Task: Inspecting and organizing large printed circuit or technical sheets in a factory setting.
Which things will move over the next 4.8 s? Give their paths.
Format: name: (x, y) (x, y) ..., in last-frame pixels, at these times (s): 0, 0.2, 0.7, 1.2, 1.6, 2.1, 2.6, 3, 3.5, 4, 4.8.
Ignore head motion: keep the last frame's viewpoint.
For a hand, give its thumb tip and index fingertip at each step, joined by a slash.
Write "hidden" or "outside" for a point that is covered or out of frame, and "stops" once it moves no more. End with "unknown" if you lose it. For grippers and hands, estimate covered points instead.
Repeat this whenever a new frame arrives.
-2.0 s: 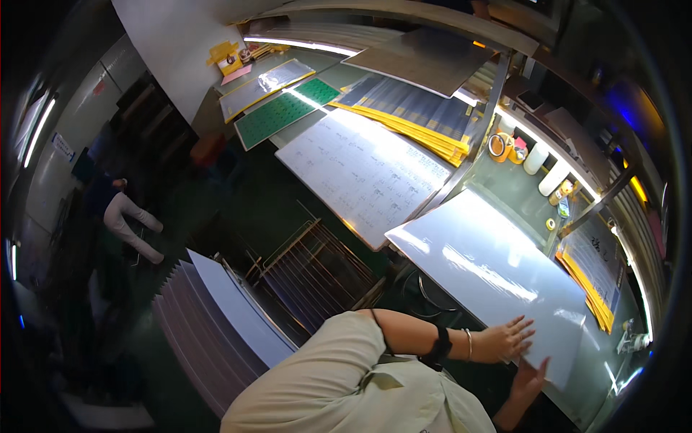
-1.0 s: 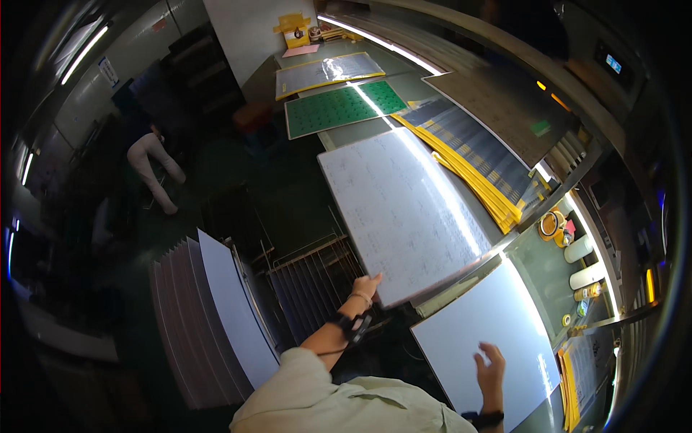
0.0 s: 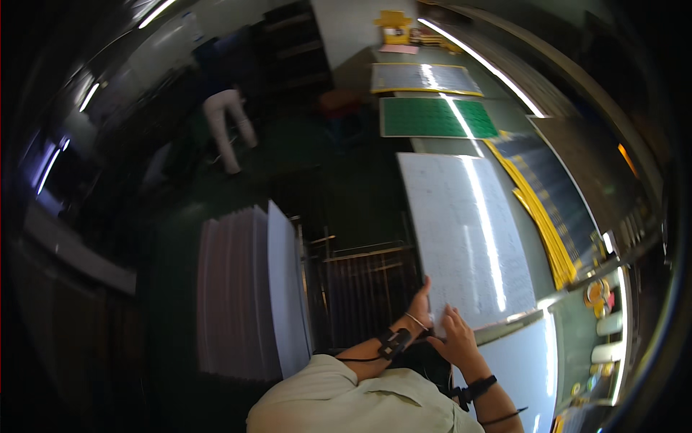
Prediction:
clear film with sparse printed markings: (467, 238) (462, 242) (465, 242) (466, 241) (472, 231) (520, 188) (491, 203) (529, 328) (496, 399) (492, 399) (490, 398)
white copper-edged panel: (467, 238) (459, 242) (461, 242) (458, 243) (459, 244) (453, 234) (458, 243) (475, 252) stops
left hand: (428, 276)/(447, 280) (420, 279)/(445, 281) (418, 287)/(449, 288) (422, 289)/(456, 294) (430, 262)/(426, 273) (422, 260)/(409, 274) (425, 260)/(404, 248) (426, 228)/(451, 239) (451, 305)/(449, 305) (544, 300)/(542, 301) (548, 299)/(546, 300)
right hand: (432, 338)/(442, 320) (434, 338)/(444, 319) (436, 332)/(445, 322) (453, 332)/(455, 323) (496, 296)/(492, 292) (586, 262)/(583, 257) (561, 270)/(557, 263) (587, 397)/(588, 396) outside outside outside

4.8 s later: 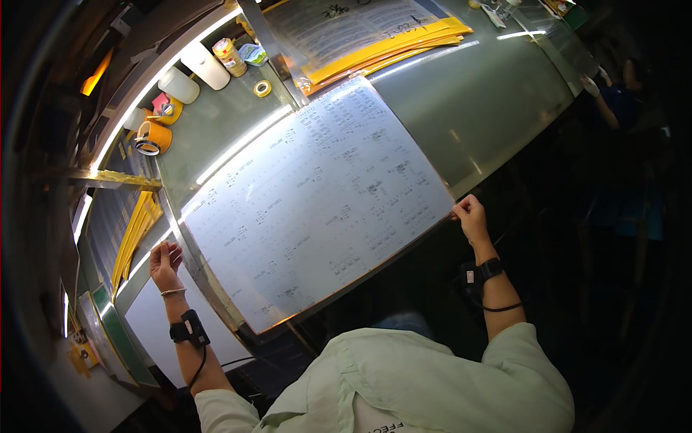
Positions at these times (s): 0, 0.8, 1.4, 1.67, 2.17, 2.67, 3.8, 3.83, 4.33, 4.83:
white copper-edged panel: (314, 204) (314, 204) (314, 204) (314, 204) (314, 204) (314, 204) (292, 236) (291, 238) (207, 338) (258, 272)
clear film with sparse printed markings: (314, 204) (314, 207) (313, 210) (310, 218) (318, 213) (319, 215) (305, 218) (306, 218) (271, 252) hidden
left hand: (162, 245)/(165, 242) (198, 218)/(193, 216) (206, 214)/(199, 203) (207, 221)/(193, 211) (210, 218)/(194, 210) (238, 282)/(217, 278) (269, 322)/(273, 320) (269, 323)/(274, 321) (231, 349)/(238, 339) (303, 298)/(305, 290)
right hand: (455, 206)/(459, 207) (468, 203)/(470, 199) (472, 213)/(474, 201) (422, 169)/(418, 145) (378, 106)/(378, 87) (379, 102)/(377, 86) (402, 266)/(393, 242) (396, 269)/(385, 246) (398, 242)/(373, 238) (318, 82)/(310, 83)

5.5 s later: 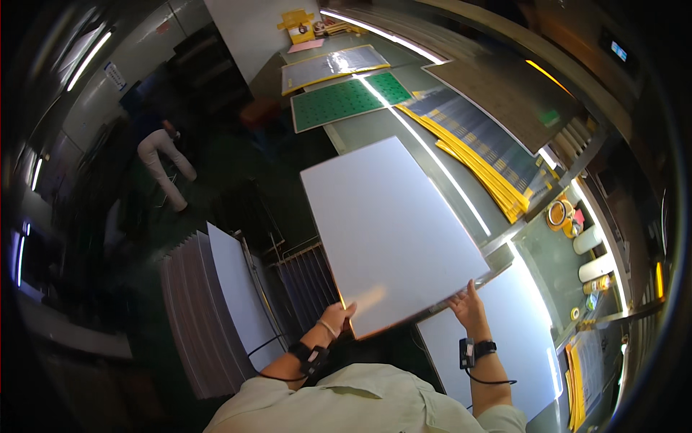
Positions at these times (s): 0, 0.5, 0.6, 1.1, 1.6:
white copper-edged panel: (389, 236) (415, 155) (388, 155) (389, 211) (403, 211)
left hand: (356, 303)/(356, 306) (322, 252)/(335, 245) (285, 225)/(333, 209) (371, 247)/(388, 242) (375, 226)/(382, 225)
right hand: (471, 284)/(459, 284) (485, 245)/(490, 229) (460, 261)/(459, 238) (398, 315)/(403, 287) (433, 257)/(436, 257)

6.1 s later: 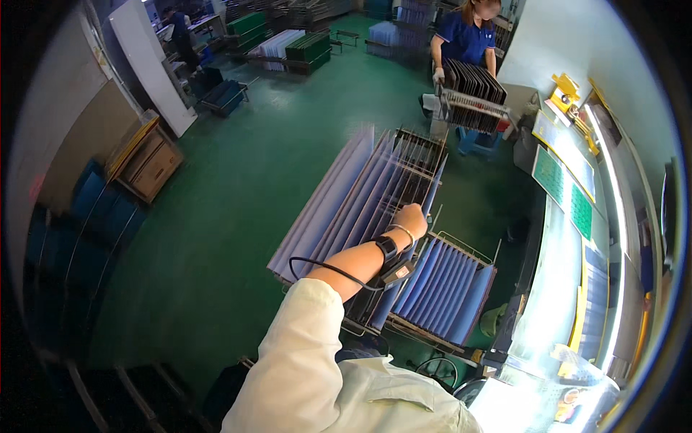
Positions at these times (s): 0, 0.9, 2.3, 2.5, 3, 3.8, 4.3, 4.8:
white copper-edged panel: (419, 233) (435, 237) stops
clear film with dense printed grid: (562, 395) (504, 423) outside outside outside outside outside outside
left hand: (430, 218)/(422, 218) (512, 358)/(501, 358) (495, 365)/(493, 363) (495, 364)/(493, 362) (485, 362)/(484, 359) (493, 368)/(491, 368) (480, 370)/(481, 367) (479, 368)/(479, 364)
right hand: (641, 281)/(638, 279) outside outside outside outside outside outside outside

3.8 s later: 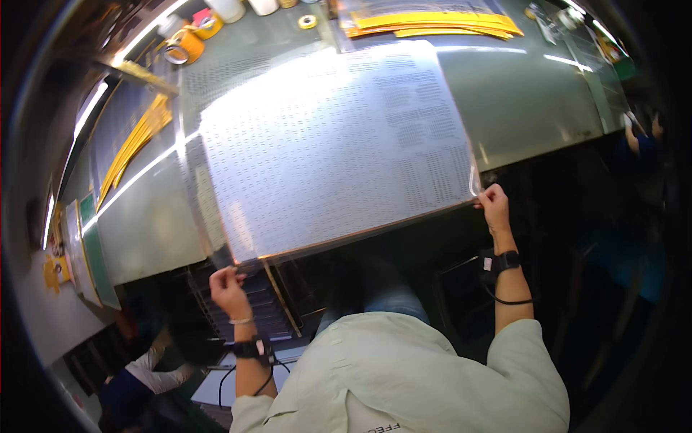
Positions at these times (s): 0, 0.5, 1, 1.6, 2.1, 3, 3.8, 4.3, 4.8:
white copper-edged panel: (335, 152) (335, 152) (335, 152) (335, 152) (335, 152) (327, 171) (50, 102) hidden hidden
clear film with dense printed grid: (330, 154) (324, 155) (325, 155) (337, 158) (327, 145) (321, 169) hidden hidden hidden
panel covered with printed film: (61, 137) (61, 137) (61, 137) (61, 137) (61, 137) (61, 137) (61, 137) (61, 137) (82, 105)
left hand: (230, 269)/(231, 271) (247, 256)/(243, 262) (248, 252)/(246, 257) (251, 270)/(234, 265) (239, 197)/(227, 180) (227, 150)/(200, 149) (97, 230)/(108, 223) (135, 242)/(146, 227) (172, 290)/(176, 279)
right hand: (480, 193)/(484, 197) (493, 192)/(496, 197) (495, 191)/(498, 196) (469, 150)/(464, 129) (438, 72)/(434, 58) (492, 184)/(500, 172) (479, 83)/(474, 48) (91, 37)/(91, 35) (108, 103)/(105, 106)

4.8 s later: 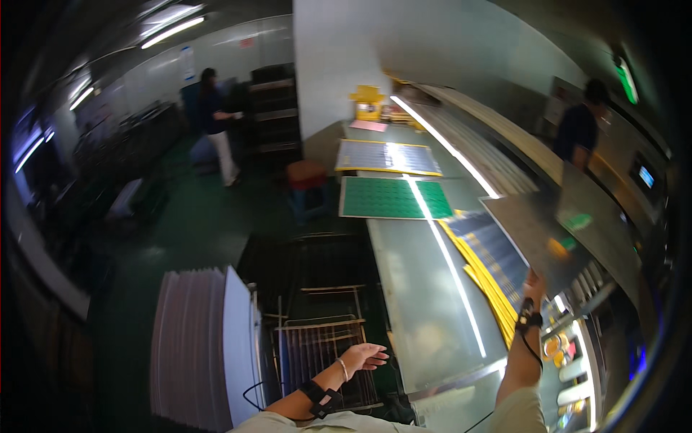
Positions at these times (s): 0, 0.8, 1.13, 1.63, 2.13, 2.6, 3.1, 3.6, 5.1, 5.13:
panel covered with printed film: (535, 238) (417, 334) (425, 316) (399, 335) (393, 327) stops
white copper-edged panel: hidden hidden hidden hidden (218, 358) (204, 349) (187, 345) (223, 370) outside outside
left hand: (373, 346)/(381, 350) (382, 366)/(380, 363) (398, 347)/(391, 350) (211, 393)/(209, 389) (217, 365)/(212, 368) (195, 345)/(193, 351) (177, 319)/(178, 321) (196, 363)/(233, 370) outside outside
right hand: (529, 271)/(527, 264) (484, 389)/(481, 387) (493, 353)/(493, 360) (423, 387)/(433, 370) (433, 374)/(439, 355) (349, 396)/(351, 380) (199, 432)/(197, 403) (320, 395)/(318, 375) unknown

